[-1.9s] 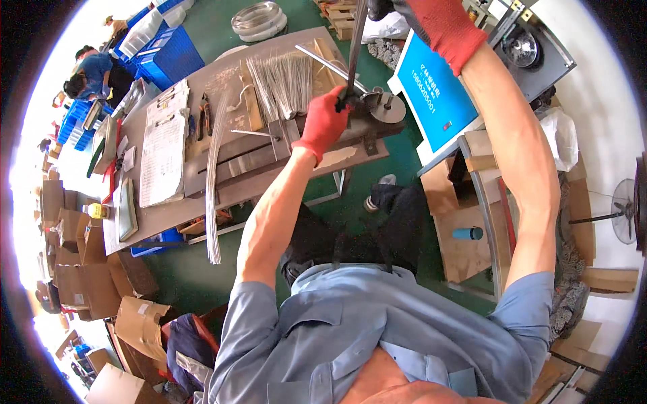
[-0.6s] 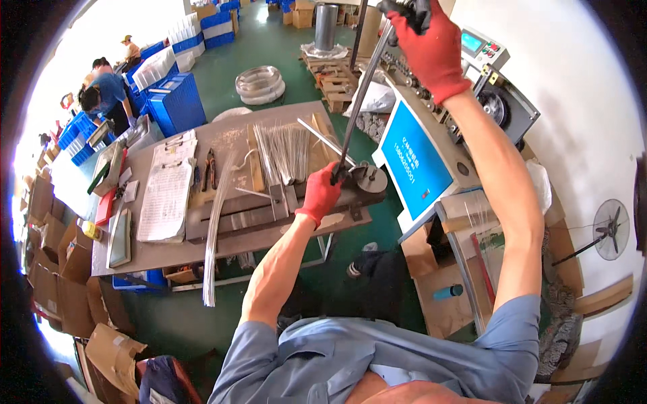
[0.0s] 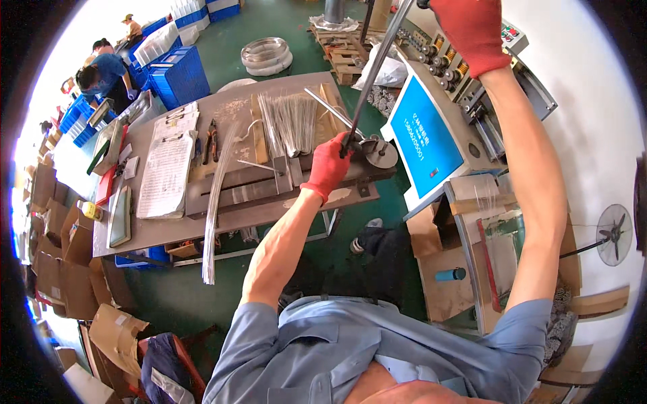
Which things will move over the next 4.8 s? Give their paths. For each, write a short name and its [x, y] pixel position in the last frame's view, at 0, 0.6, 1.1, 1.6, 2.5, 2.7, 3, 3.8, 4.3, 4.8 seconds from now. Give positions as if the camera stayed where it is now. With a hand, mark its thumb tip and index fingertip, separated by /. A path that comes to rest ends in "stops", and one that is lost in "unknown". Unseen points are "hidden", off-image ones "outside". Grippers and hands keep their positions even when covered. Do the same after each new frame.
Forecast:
bundle of thin metal wires: [374, 69] [365, 84] [369, 117] [371, 150] [365, 154] [373, 151] stops
left hand: [350, 150]/[350, 137] [327, 132]/[330, 120] [313, 144]/[318, 136] [332, 166]/[327, 162] [340, 165]/[340, 158] [346, 163]/[340, 158] [349, 162]/[343, 154] [348, 164]/[344, 154] [350, 163]/[348, 157] [350, 164]/[349, 158]
right hand: outside [397, 66]/[380, 46] [421, 106]/[412, 93] [405, 145]/[402, 141] [401, 151]/[398, 144] [399, 150]/[398, 146] [399, 150]/[398, 145] [398, 151]/[399, 141] [401, 152]/[402, 142] [398, 156]/[374, 125]

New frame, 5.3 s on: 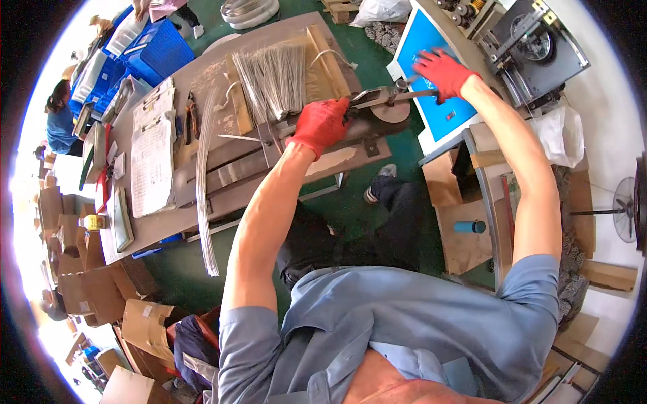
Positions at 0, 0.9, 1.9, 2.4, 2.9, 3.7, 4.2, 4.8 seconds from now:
bundle of thin metal wires: [384, 99] [357, 110] [353, 113] [349, 79] [333, 64] [290, 76] [209, 60] [262, 59]
metal lever handle of wire bender: [430, 67] [359, 174] [366, 182] [453, 139] [469, 120] stops
single thin metal wire: hidden hidden hidden hidden hidden [334, 127] [324, 138] [366, 49]
left hand: [350, 118]/[341, 108] [347, 116]/[344, 109] [345, 124]/[343, 123] [355, 90]/[357, 98] [338, 71]/[346, 74] [290, 60]/[300, 67] [200, 44]/[210, 47] [262, 48]/[273, 47]
right hand: [445, 106]/[414, 69] [368, 152]/[357, 159] [377, 155]/[372, 162] [428, 151]/[435, 127] [350, 165]/[359, 138] [353, 175]/[360, 160] [374, 197]/[379, 184] [437, 166]/[435, 170]

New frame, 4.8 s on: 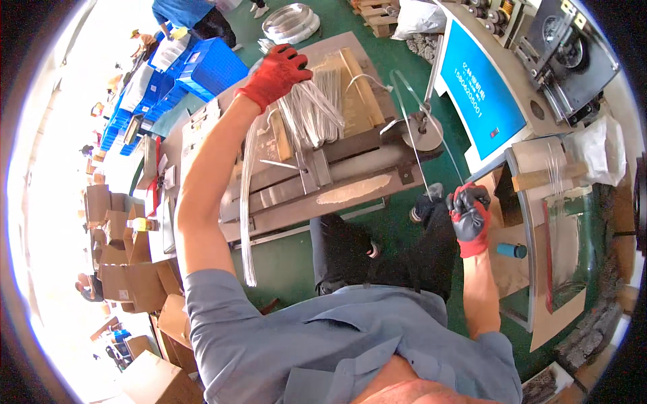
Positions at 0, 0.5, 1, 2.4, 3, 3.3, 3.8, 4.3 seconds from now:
bundle of thin metal wires: [298, 86] [321, 104] hidden hidden hidden hidden hidden hidden
single thin metal wire: [396, 74] [402, 55] [379, 88] [378, 123] [394, 131] [401, 142] [412, 144] [397, 149]
left hand: [297, 76]/[307, 74] [325, 92]/[340, 86] [378, 88]/[383, 86] [378, 135]/[379, 127] [381, 144]/[382, 126] [388, 157]/[395, 144] [396, 160]/[404, 143] [380, 169]/[390, 150]
right hand: [470, 196]/[468, 199] [474, 189]/[473, 188] [422, 203]/[430, 190] [384, 110]/[385, 98] [404, 140]/[402, 122] [422, 152]/[409, 132] [434, 157]/[419, 137] [425, 155]/[403, 140]

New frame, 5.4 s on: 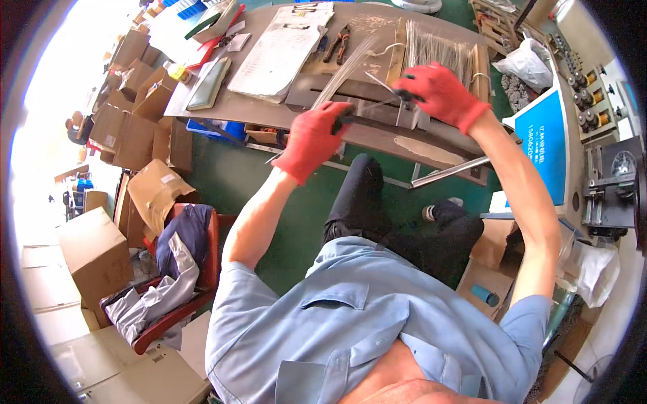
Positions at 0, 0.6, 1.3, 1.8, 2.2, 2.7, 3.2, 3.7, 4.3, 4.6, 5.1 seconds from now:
bundle of thin metal wires: [336, 83] [331, 90] [328, 58] [351, 31] [377, 11] [383, 28] outside outside outside outside outside
left hand: [346, 123]/[349, 104] [317, 142]/[298, 122] [305, 131]/[298, 111] [333, 114]/[334, 99] [376, 66]/[385, 54] [378, 92]/[386, 80] [379, 94]/[382, 83] [376, 95]/[381, 78] [380, 94]/[383, 81] stops
right hand: [413, 98]/[398, 85] [343, 78]/[325, 82] [338, 103]/[337, 100] outside unknown

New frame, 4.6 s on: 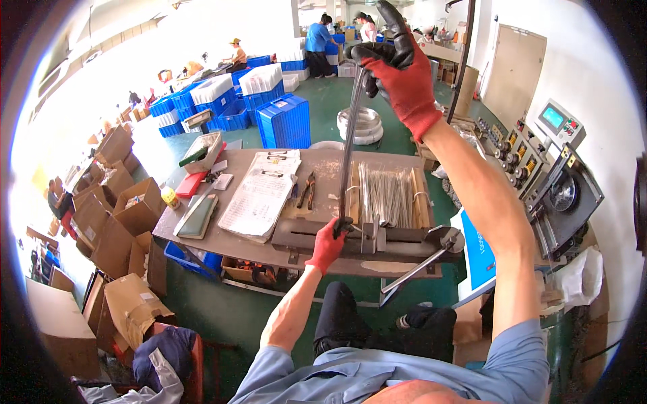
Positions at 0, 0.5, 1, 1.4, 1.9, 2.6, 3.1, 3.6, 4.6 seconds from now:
bundle of thin metal wires: [350, 136] [351, 135] [351, 136] [348, 138] [333, 143] [345, 159] [343, 189] [343, 185] [336, 155]
right hand: [363, 56]/[382, 10] [367, 56]/[380, 12] [362, 61]/[369, 27] [359, 65]/[359, 48] [440, 61]/[427, 44] [339, 198]/[343, 178] [344, 155]/[342, 148] [345, 144]/[344, 140] [336, 131]/[343, 115]

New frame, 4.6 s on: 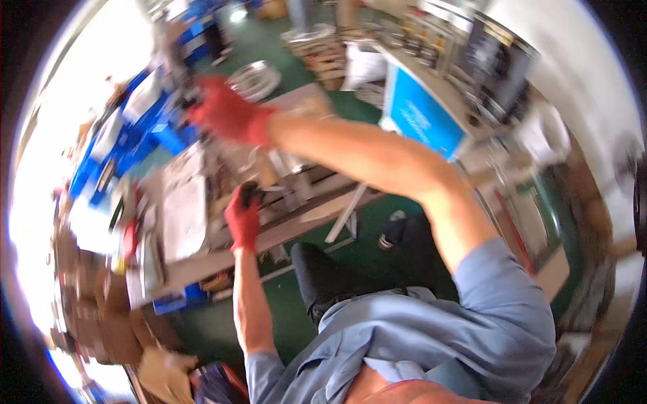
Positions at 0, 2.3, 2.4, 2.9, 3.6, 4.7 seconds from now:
bundle of thin metal wires: [207, 136] [234, 68] [244, 76] [259, 71] [250, 46] [167, 106]
left hand: [254, 195]/[253, 182] [344, 113]/[335, 109] [346, 122]/[338, 118] [351, 126]/[341, 122] [324, 100]/[314, 95] [203, 147]/[202, 140]
right hand: [183, 119]/[184, 99] [468, 9]/[489, 10] [466, 10]/[488, 10] [468, 11]/[479, 12] [329, 33]/[308, 36] [165, 105]/[157, 107]

